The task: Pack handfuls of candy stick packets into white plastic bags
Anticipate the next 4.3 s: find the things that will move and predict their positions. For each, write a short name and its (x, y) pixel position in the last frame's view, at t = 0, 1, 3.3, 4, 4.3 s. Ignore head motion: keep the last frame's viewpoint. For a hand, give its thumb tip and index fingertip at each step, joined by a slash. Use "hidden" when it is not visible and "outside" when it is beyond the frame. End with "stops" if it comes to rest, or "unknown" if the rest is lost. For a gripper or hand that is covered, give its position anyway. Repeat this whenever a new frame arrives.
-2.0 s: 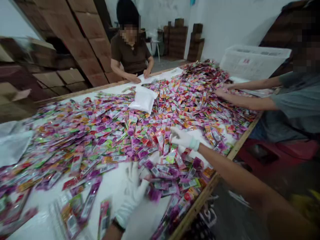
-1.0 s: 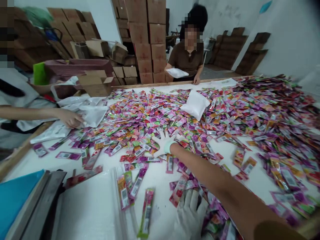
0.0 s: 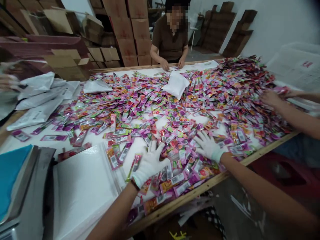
handful of colorful candy stick packets: hidden (140, 154) (147, 165) (149, 168) (149, 169)
left hand: (164, 156)/(160, 142) (143, 158)/(143, 159) (139, 170)/(142, 167) (152, 174)/(152, 170) (149, 172)/(149, 166)
right hand: (195, 148)/(194, 137) (190, 150)/(184, 143) (176, 151)/(173, 147) (188, 147)/(180, 146) (189, 150)/(181, 147)

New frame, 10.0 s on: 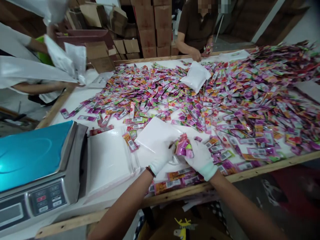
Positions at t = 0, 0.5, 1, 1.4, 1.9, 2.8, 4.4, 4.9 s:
white plastic bag: (158, 138) (154, 138) (153, 137) (156, 135) (156, 131) (167, 137) (158, 145) (159, 142)
handful of colorful candy stick packets: (184, 147) (179, 151) (179, 147) hidden hidden (174, 122) hidden hidden
left hand: (175, 143)/(177, 146) (174, 148)/(177, 144) (174, 142)/(177, 140) (172, 141)/(172, 140) (174, 145)/(174, 145) unknown
right hand: (184, 155)/(185, 140) (180, 154)/(180, 147) (177, 153)/(179, 145) (176, 150)/(178, 143) (175, 148)/(177, 144) (189, 121)/(185, 123) (187, 158)/(183, 152) unknown

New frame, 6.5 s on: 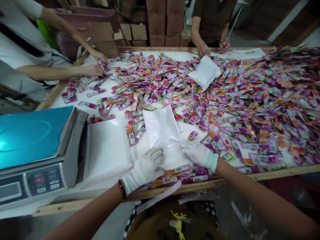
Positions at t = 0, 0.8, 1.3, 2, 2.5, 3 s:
white plastic bag: (162, 130) (157, 132) (157, 109) (158, 80) stops
left hand: (163, 166)/(165, 159) (156, 140)/(154, 142) unknown
right hand: (185, 152)/(182, 154) (177, 137)/(177, 129) (209, 147)/(216, 136) (212, 120)/(213, 120) (213, 124)/(217, 124) unknown

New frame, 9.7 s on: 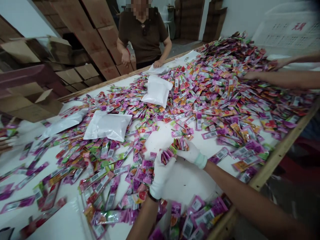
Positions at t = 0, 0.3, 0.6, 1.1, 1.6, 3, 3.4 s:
handful of purple candy stick packets: (166, 156) (168, 156) (167, 156) (168, 156) (147, 128) (154, 135) (155, 131)
handful of colorful candy stick packets: (180, 145) (180, 145) (180, 145) (181, 146) (189, 128) (181, 147) hidden
left hand: (174, 184)/(168, 170) (174, 186)/(169, 169) (175, 188)/(170, 171) (174, 178)/(168, 166) (150, 133)/(149, 127) (153, 141)/(150, 138) (154, 134)/(155, 131)
right hand: (174, 151)/(175, 146) (174, 151)/(175, 147) (174, 152)/(174, 147) (175, 154)/(174, 146) (184, 133)/(188, 133) (182, 151)/(181, 148) unknown

